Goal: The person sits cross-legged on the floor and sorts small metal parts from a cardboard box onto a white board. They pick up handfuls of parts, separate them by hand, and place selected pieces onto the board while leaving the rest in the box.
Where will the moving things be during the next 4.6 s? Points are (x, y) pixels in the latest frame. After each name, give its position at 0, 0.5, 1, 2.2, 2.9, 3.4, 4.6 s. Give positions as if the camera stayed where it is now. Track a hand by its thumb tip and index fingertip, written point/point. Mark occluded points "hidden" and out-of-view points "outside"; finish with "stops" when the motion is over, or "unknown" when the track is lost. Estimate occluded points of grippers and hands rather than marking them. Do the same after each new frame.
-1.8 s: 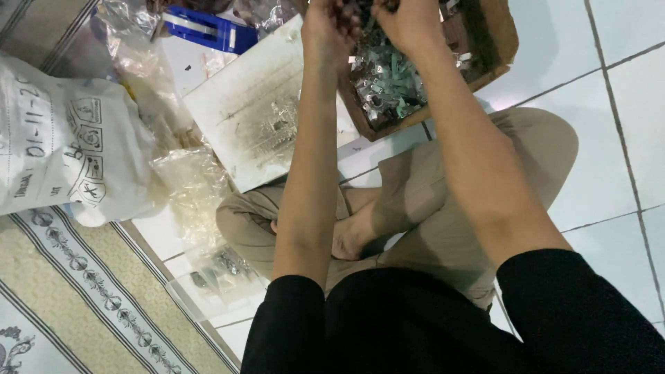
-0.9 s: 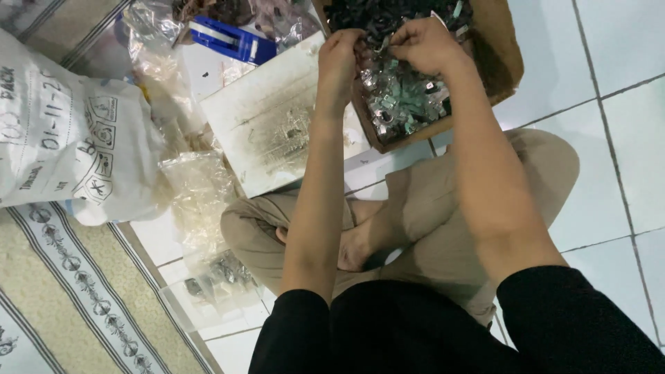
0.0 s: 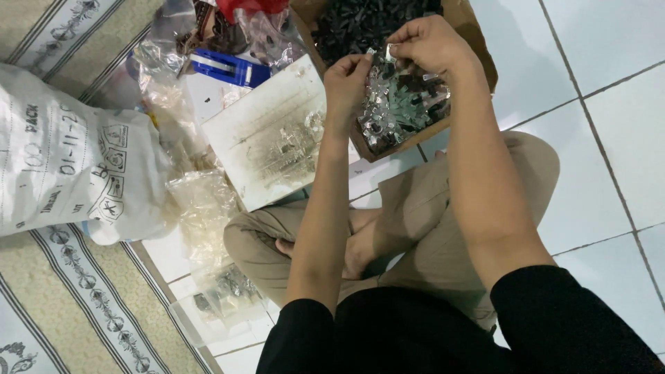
small silver metal parts: (380, 52) (344, 79) (271, 130) (272, 138) stops
small silver metal parts: hidden hidden hidden hidden (381, 85) (387, 91) (295, 130)
left hand: (370, 54)/(373, 62) (340, 90)/(351, 91) (250, 152)/(249, 128) (365, 101)/(374, 101) (368, 99)/(371, 81) (383, 82)/(386, 82) (291, 135)/(293, 118)
right hand: (390, 50)/(388, 50) (340, 83)/(339, 80) (264, 141)/(263, 145) (392, 100)/(375, 86) (385, 91)/(402, 93) (387, 97)/(397, 100) (293, 126)/(294, 125)

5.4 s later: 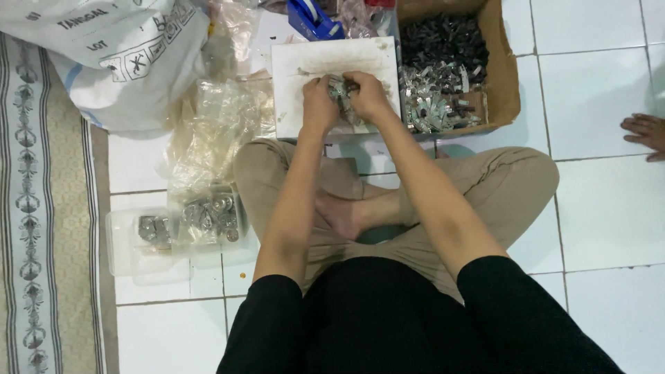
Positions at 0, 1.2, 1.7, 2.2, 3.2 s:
left hand: (332, 101)/(327, 78) (442, 125)/(435, 103) (441, 115)/(442, 113) (445, 123)/(448, 109) (454, 92)/(456, 91)
right hand: (355, 88)/(344, 74) (481, 108)/(465, 100) (486, 100)/(470, 85) (471, 102)/(469, 92) (464, 73)/(455, 82)

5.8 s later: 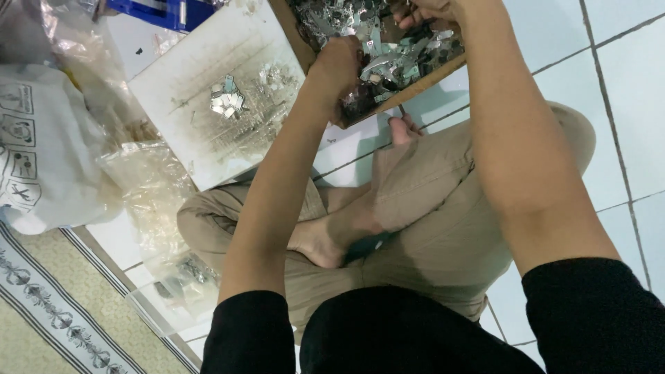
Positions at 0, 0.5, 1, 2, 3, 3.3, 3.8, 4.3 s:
handful of metal clips: hidden hidden hidden (384, 34) (375, 34) (362, 27) (261, 83) (215, 89)
left hand: (344, 80)/(353, 52) (349, 59)/(351, 48) (367, 87)/(366, 58) (379, 55)/(374, 52) (365, 23)/(381, 31) (290, 46)/(296, 8) (246, 106)/(178, 90) (230, 114)/(180, 95)

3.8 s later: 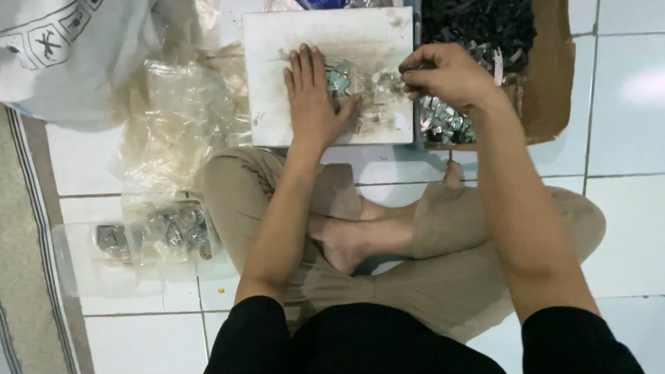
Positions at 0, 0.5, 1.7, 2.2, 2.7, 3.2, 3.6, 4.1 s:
handful of metal clips: (412, 79) (352, 63) hidden hidden hidden hidden hidden hidden
left hand: (359, 91)/(316, 46) (344, 90)/(313, 50) (422, 109)/(432, 95) (440, 86)/(444, 79) (435, 89)/(441, 86) (445, 80)/(447, 88) (454, 83)/(461, 90) (466, 80)/(476, 76)
right hand: (406, 75)/(402, 69) (359, 75)/(338, 54) (482, 113)/(485, 97) (489, 106)/(476, 91) (473, 102)/(462, 78) (471, 94)/(461, 89) (476, 98)/(474, 83) (486, 83)/(480, 79)

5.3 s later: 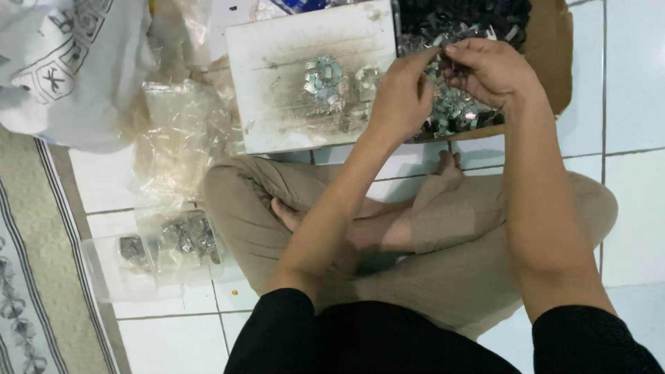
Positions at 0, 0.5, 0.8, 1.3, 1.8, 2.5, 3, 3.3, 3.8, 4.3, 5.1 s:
handful of metal clips: (447, 62) (337, 70) (324, 73) hidden hidden hidden hidden hidden hidden hidden hidden
left hand: (421, 81)/(435, 47) (338, 104)/(285, 61) (331, 96)/(286, 59) (332, 100)/(281, 65) (332, 96)/(284, 64) (313, 87)/(305, 64) (434, 101)/(437, 90) (422, 108)/(431, 91) (433, 95)/(439, 94) (425, 89)/(433, 73) (425, 76)/(438, 74)
right hand: (448, 49)/(447, 55) (333, 65)/(330, 67) (322, 66)/(313, 64) (356, 63)/(349, 43) (360, 58)/(346, 47) (483, 88)/(486, 79) (506, 100)/(495, 83) (487, 92)/(477, 79) (480, 89)/(480, 82) (466, 106)/(461, 101) (475, 90)/(481, 87)

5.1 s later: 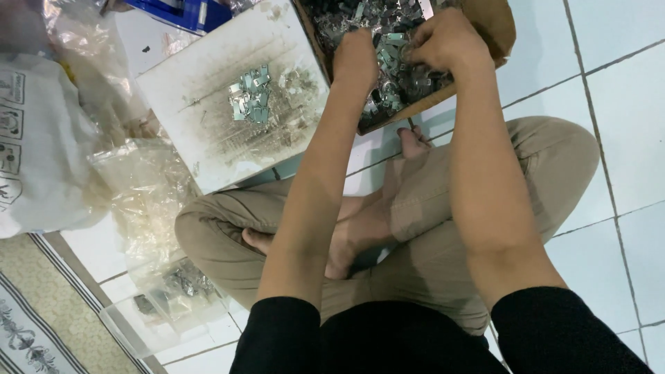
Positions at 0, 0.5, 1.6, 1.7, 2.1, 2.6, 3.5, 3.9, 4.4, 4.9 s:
silver-green metal clips: hidden (405, 43) (429, 7) (429, 8) (409, 24) (403, 26) (399, 30) (395, 30) (400, 29) (411, 14)
left hand: (355, 59)/(368, 52) (367, 51)/(379, 54) (375, 62)/(379, 49) (372, 62)/(378, 52) (398, 35)/(399, 34) (355, 77)/(360, 62) (388, 43)/(387, 44) (389, 40)/(388, 41) (378, 47)/(383, 43) (370, 62)/(378, 57)
right hand: (406, 60)/(413, 55) (408, 55)/(408, 58) (420, 15)/(427, 29) (420, 16)/(427, 28) (405, 32)/(424, 42) (409, 25)/(407, 28) (397, 34)/(413, 47) (393, 36)/(400, 49) (401, 31)/(406, 44) (415, 14)/(414, 26)

